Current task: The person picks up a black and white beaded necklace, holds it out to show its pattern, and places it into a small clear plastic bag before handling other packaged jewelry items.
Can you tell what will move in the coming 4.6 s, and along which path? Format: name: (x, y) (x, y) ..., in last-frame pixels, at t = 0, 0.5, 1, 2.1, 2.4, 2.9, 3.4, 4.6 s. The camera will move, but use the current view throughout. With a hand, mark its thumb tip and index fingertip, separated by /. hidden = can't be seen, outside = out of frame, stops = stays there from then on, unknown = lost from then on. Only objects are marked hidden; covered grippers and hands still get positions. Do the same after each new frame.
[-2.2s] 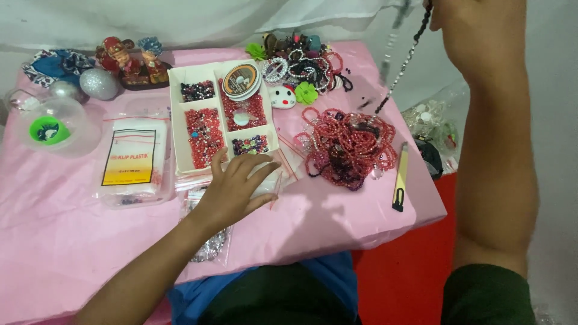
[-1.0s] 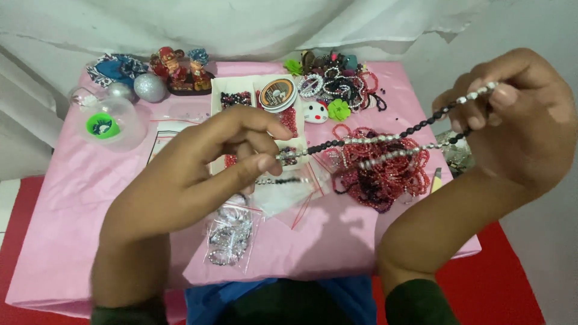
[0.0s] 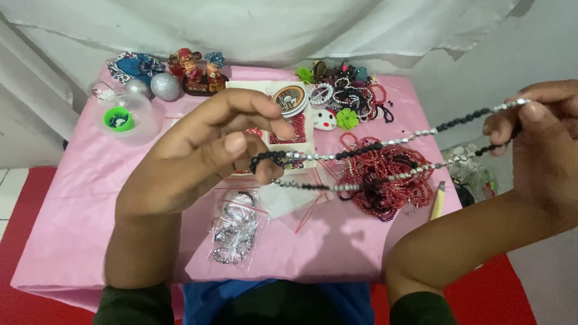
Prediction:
black and white beaded necklace: (388, 144) (388, 152) (363, 138) (364, 135) (370, 154) (339, 176) (353, 146) (324, 190)
left hand: (243, 142)/(277, 116) (283, 167)/(294, 133) (265, 160)/(269, 152) (258, 153)/(267, 148) (281, 187)/(280, 180) (259, 132)/(270, 139) (313, 181)/(333, 161) (315, 197)/(339, 168)
right hand: (527, 105)/(517, 101) (515, 109)/(492, 113) (497, 104)/(479, 100) (503, 100)/(483, 100) (474, 87)/(455, 93) (413, 92)/(397, 101) (391, 102)/(371, 110) (358, 132)/(348, 137)

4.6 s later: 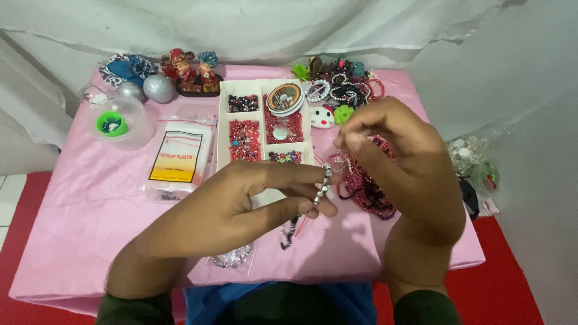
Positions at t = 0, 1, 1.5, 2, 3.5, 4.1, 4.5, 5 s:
black and white beaded necklace: (318, 197) (329, 213) (325, 196) (324, 195) (317, 193) (317, 194) (307, 170) (312, 183)
left hand: (308, 205)/(333, 173) (319, 209)/(325, 210) (317, 205)/(319, 193) (320, 198)/(318, 190) (312, 176)/(309, 180) (314, 160)/(313, 167) (305, 152)/(304, 158) (303, 154)/(304, 160)
right hand: (351, 136)/(341, 140) (340, 195)/(329, 185) (340, 192)/(326, 181) (337, 186)/(328, 175) (328, 171)/(318, 168) (332, 159)/(324, 157) (323, 157)/(318, 143) (326, 151)/(318, 147)

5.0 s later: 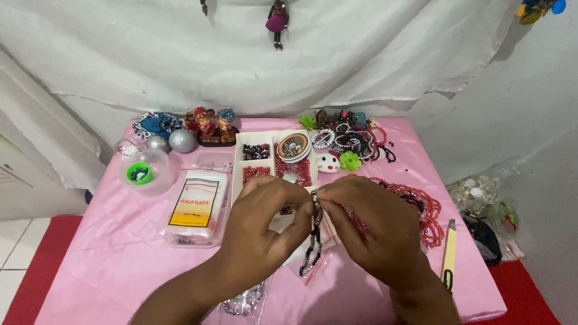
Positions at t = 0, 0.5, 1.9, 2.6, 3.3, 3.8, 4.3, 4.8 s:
black and white beaded necklace: (315, 230) (316, 222) (314, 230) (322, 234) (318, 239) (308, 238) (307, 239) (321, 240)
left hand: (306, 204)/(308, 209) (308, 213)/(306, 217) (307, 216)/(304, 217) (319, 216)/(316, 205) (316, 221)/(315, 214) (305, 212)/(305, 214) (294, 209)/(302, 218) (317, 220)/(317, 206)
right hand: (327, 201)/(320, 198) (329, 213)/(321, 202) (329, 210)/(322, 206) (336, 208)/(331, 201) (337, 213)/(332, 208) (328, 213)/(325, 214) (329, 211)/(322, 214) (339, 212)/(331, 208)

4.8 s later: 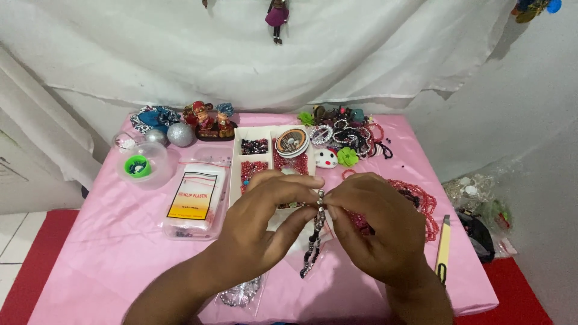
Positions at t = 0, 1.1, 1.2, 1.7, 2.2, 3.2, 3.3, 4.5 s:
black and white beaded necklace: (317, 232) (306, 234) (300, 235) (304, 231) (302, 235) (327, 207) (327, 189) (327, 151)
left hand: (314, 213)/(313, 198) (302, 199)/(302, 200) (302, 200)/(301, 203) (298, 199)/(298, 201) (299, 196)/(299, 198) (308, 204)/(319, 179) (313, 212)/(317, 208) (210, 130)/(234, 134)
right hand: (335, 205)/(327, 201) (323, 204)/(319, 205) (321, 208)/(318, 208) (319, 209)/(316, 208) (319, 207)/(318, 207) (364, 172)/(342, 188) (369, 161)/(358, 175) (454, 118)/(416, 103)

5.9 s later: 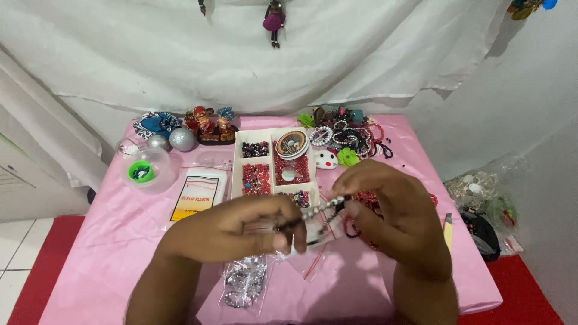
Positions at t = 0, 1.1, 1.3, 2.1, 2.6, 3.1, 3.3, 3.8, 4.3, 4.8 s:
black and white beaded necklace: (314, 215) (305, 197) (320, 180) (329, 218) (298, 242) (304, 240) (304, 238) (308, 243) (307, 244) (307, 238)
left hand: (284, 244)/(298, 244) (245, 181)/(273, 165) (250, 176)/(266, 175) (291, 225)/(296, 231) (300, 249)/(307, 256) (302, 247)/(309, 235) (302, 246)/(306, 229) (306, 247)/(304, 235) (308, 246)/(305, 228) (309, 236)/(301, 227)
right hand: (350, 203)/(344, 196) (379, 187)/(353, 203) (431, 131)/(384, 140) (388, 173)/(382, 190) (337, 272)/(320, 254) (323, 238)/(317, 236) (326, 236)/(322, 238) (326, 241)/(318, 237) (324, 241)/(320, 240) (322, 244)/(327, 238)

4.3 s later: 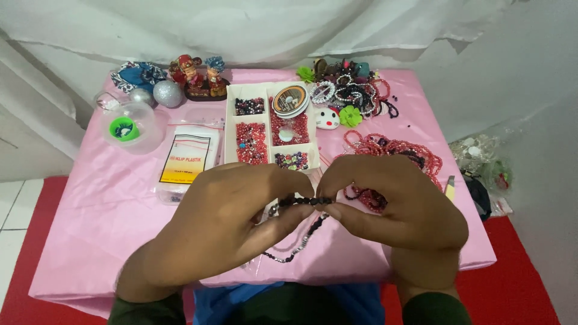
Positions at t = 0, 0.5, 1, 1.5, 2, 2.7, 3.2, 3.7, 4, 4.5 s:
black and white beaded necklace: (309, 209) (309, 203) (309, 200) (305, 195) (311, 192) (309, 193) (311, 182) stops
left hand: (310, 212)/(307, 192) (311, 201)/(303, 191) (308, 194)/(296, 186) (304, 189)/(293, 179) (309, 198)/(303, 176) (308, 195)/(299, 185) (292, 179)/(286, 173) (287, 178)/(282, 173) (284, 175)/(279, 172) (274, 170)/(279, 178)
right hand: (328, 207)/(323, 205) (325, 209)/(331, 203) (322, 203)/(330, 200) (317, 198)/(321, 195) (317, 197)/(320, 192) (313, 199)/(316, 197) (340, 181)/(339, 179) (347, 169)/(339, 157) (345, 174)/(338, 160) (350, 166)/(335, 176)

